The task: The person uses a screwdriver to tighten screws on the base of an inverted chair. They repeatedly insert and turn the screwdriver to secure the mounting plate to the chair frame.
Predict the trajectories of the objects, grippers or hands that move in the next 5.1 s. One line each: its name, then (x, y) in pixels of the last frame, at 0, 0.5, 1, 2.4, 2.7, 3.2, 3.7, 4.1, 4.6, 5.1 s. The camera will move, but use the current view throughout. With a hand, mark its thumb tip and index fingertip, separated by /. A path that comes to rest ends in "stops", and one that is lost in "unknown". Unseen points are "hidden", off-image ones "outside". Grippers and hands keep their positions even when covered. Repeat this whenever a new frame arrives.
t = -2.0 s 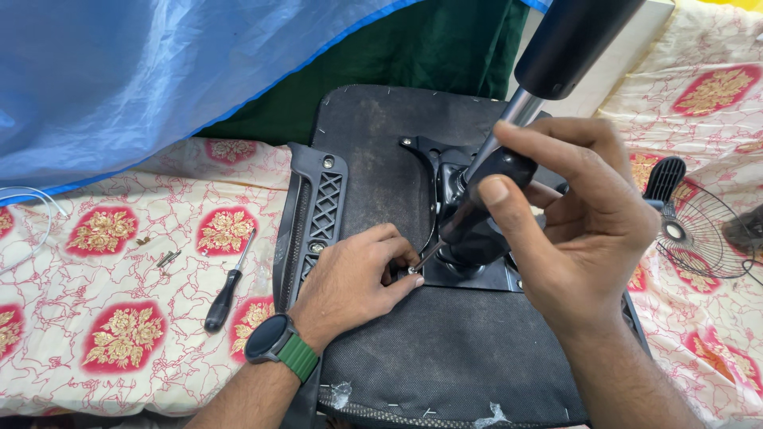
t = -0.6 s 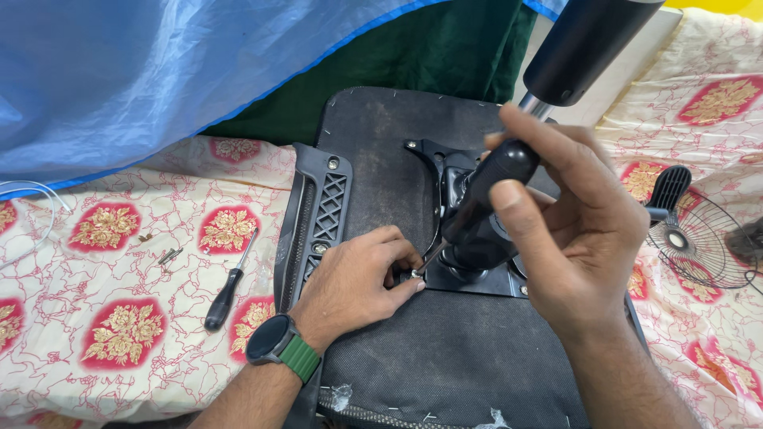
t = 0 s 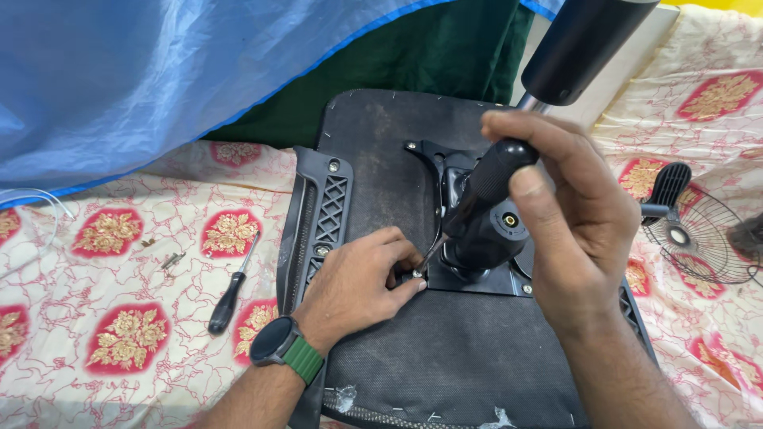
large black-handled screwdriver: (473, 205) (470, 210) (468, 208) (469, 210) (468, 213) (475, 207) (471, 208) (476, 208) (458, 216) (500, 193)
right hand: (514, 176)/(506, 122) (479, 177)/(493, 129) (483, 177)/(499, 114) (489, 181)/(498, 126) (500, 183)/(495, 138) (508, 163)/(502, 131) (494, 171)/(505, 134) (506, 161)/(517, 129) (497, 187)/(490, 152) (556, 140)/(565, 112)

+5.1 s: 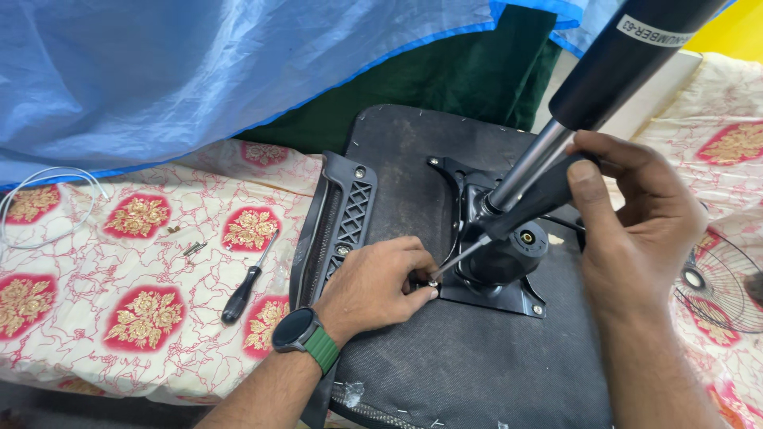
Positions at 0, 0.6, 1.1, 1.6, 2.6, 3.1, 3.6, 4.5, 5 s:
large black-handled screwdriver: (520, 212) (517, 226) (522, 225) (517, 228) (513, 229) (509, 229) stops
left hand: (432, 294)/(430, 281) (443, 303)/(432, 283) (439, 301)/(442, 292) (444, 301)/(440, 291) (440, 302)/(427, 282) (435, 297)/(438, 288) (441, 303)/(426, 285) (443, 305)/(424, 285) (432, 298)/(435, 287)
right hand: (577, 166)/(587, 142) (597, 170)/(578, 169) (596, 168)/(576, 167) (584, 167)/(563, 168) (583, 167)/(557, 175) (579, 170)/(556, 173) stops

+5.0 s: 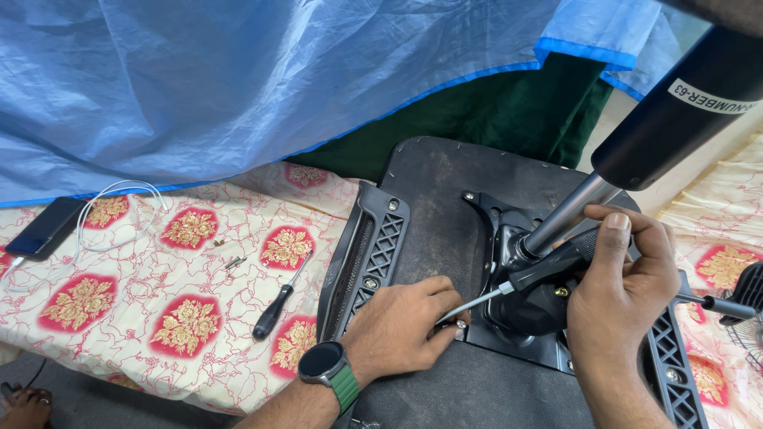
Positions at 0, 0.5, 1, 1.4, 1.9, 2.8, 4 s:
left hand: (455, 331)/(459, 320) (463, 341)/(450, 317) (463, 338)/(451, 320) (459, 338)/(455, 322) (463, 322)/(458, 309) (461, 300)/(463, 291) (462, 299)/(465, 289)
right hand: (618, 215)/(592, 218) (618, 217)/(592, 222) (621, 217)/(593, 219) (618, 219)/(592, 220) (615, 220)/(591, 219) (593, 213)/(588, 225) (595, 216)/(583, 247)

